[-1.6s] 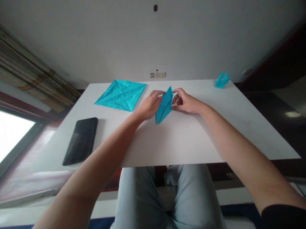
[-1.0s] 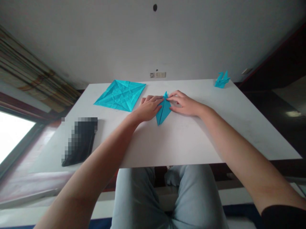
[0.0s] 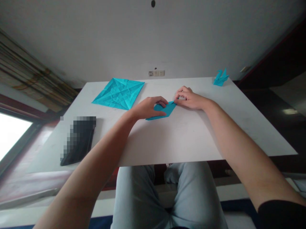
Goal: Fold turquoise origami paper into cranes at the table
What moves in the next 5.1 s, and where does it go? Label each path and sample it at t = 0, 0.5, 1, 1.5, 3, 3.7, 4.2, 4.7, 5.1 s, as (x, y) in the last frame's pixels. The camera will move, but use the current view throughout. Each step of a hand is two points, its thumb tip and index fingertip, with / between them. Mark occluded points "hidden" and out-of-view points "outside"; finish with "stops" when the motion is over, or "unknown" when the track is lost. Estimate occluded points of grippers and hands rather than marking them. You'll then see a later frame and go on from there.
partly folded turquoise paper crane: (164, 111) (165, 110) (166, 110) (166, 109) (163, 104) (165, 101) (167, 90) stops
left hand: (166, 115)/(167, 106) (166, 113)/(169, 104) (166, 113)/(166, 101) (166, 115)/(165, 103) (167, 98)/(164, 97) (170, 97)/(164, 100) (164, 87)/(162, 90) (163, 91)/(158, 89) (157, 86)/(162, 90)
right hand: (172, 103)/(175, 103) (172, 104)/(173, 101) (175, 103)/(176, 102) (176, 106)/(179, 104) (176, 90)/(179, 90) (177, 81)/(179, 87) (171, 88)/(174, 86) (169, 91)/(174, 89) (174, 85)/(173, 90)

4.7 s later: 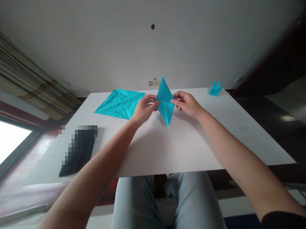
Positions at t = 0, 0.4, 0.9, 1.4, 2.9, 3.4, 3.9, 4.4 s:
partly folded turquoise paper crane: (165, 102) (166, 102) (167, 102) (165, 100) (160, 121) (161, 121) (163, 121) (165, 121)
left hand: (162, 102)/(157, 100) (156, 97)/(161, 101) (165, 107)/(162, 96) (161, 96)/(160, 100) (162, 114)/(161, 112) (161, 120)/(159, 115) (164, 120)/(159, 117) (161, 120)/(166, 116)
right hand: (168, 102)/(172, 100) (172, 97)/(171, 101) (169, 102)/(169, 94) (171, 100)/(171, 100) (163, 119)/(162, 111) (163, 121)/(165, 118) (163, 121)/(165, 116) (168, 120)/(170, 116)

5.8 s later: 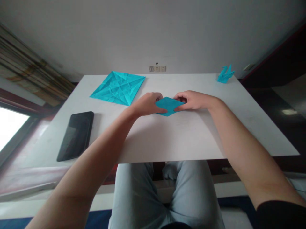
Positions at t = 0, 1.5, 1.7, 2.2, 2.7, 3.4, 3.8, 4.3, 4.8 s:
left hand: (165, 111)/(160, 105) (166, 116)/(166, 112) (167, 110)/(166, 111) (167, 109)/(166, 110) (167, 110)/(166, 104) (166, 108)/(167, 102) (165, 108)/(167, 101) (167, 108)/(168, 107) (168, 109)/(168, 108)
right hand: (174, 112)/(173, 106) (174, 114)/(173, 108) (171, 114)/(173, 110) (171, 114)/(172, 110) (170, 112)/(171, 107) (170, 112)/(171, 102) (170, 105)/(173, 101) (170, 107)/(172, 106) (170, 108)/(172, 104)

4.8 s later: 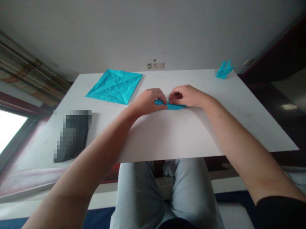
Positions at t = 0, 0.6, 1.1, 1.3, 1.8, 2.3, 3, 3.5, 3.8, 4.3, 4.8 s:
partly folded turquoise paper crane: (170, 106) (170, 106) (170, 107) (170, 105) (169, 102) (165, 83) (167, 88) (168, 86) (167, 85) (167, 88) (170, 83)
left hand: (165, 107)/(166, 106) (167, 109)/(167, 102) (167, 108)/(167, 107) (166, 110)/(166, 102) (171, 107)/(165, 106) (168, 81)/(162, 89) (162, 81)/(165, 81) (168, 83)/(164, 86) (168, 84)/(163, 82) (169, 82)/(161, 86) (165, 87)/(163, 77)
right hand: (168, 105)/(170, 102) (169, 106)/(173, 102) (171, 111)/(172, 107) (171, 111)/(171, 102) (168, 108)/(170, 101) (164, 86)/(167, 88) (172, 85)/(169, 79) (168, 83)/(174, 82) (168, 83)/(170, 78) (167, 86)/(169, 85) (169, 82)/(173, 79)

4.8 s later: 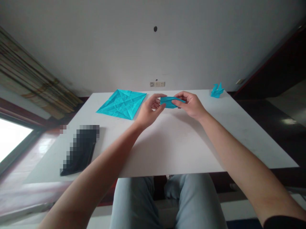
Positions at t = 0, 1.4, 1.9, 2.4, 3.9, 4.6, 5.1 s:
partly folded turquoise paper crane: (171, 102) (164, 94) (165, 98) (165, 101) (168, 100) stops
left hand: (167, 106)/(165, 98) (169, 102)/(162, 103) (171, 106)/(167, 107) (167, 101)/(162, 105) (168, 104)/(163, 105) (168, 104)/(163, 102) (166, 102)/(160, 95)
right hand: (170, 102)/(173, 99) (170, 103)/(174, 93) (168, 104)/(170, 104) (166, 108)/(170, 94) (167, 106)/(170, 105) (167, 105)/(171, 97) (168, 104)/(171, 97)

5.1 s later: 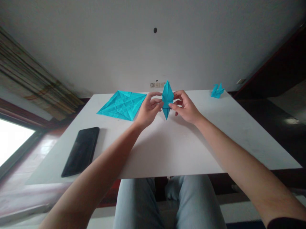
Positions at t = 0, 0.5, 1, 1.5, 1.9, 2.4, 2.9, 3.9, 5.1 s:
partly folded turquoise paper crane: (167, 101) (167, 104) (168, 108) (168, 109) (167, 108) (167, 108) (200, 95) (212, 100) (212, 100)
creased turquoise paper sheet: (122, 105) (122, 105) (122, 105) (122, 105) (122, 105) (122, 105) (122, 105) (137, 101) (173, 100)
left hand: (165, 103)/(160, 96) (164, 99)/(165, 102) (171, 107)/(165, 100) (170, 108)/(165, 100) (170, 107)/(164, 100) (166, 103)/(160, 98) (159, 102)/(154, 96) (147, 110)/(149, 103) (160, 105)/(153, 95)
right hand: (167, 105)/(171, 98) (171, 103)/(167, 105) (176, 98)/(177, 92) (175, 102)/(180, 97) (175, 96)/(177, 95) (172, 100)/(175, 100) (206, 86)/(207, 87) (175, 107)/(177, 109) (185, 90)/(189, 80)

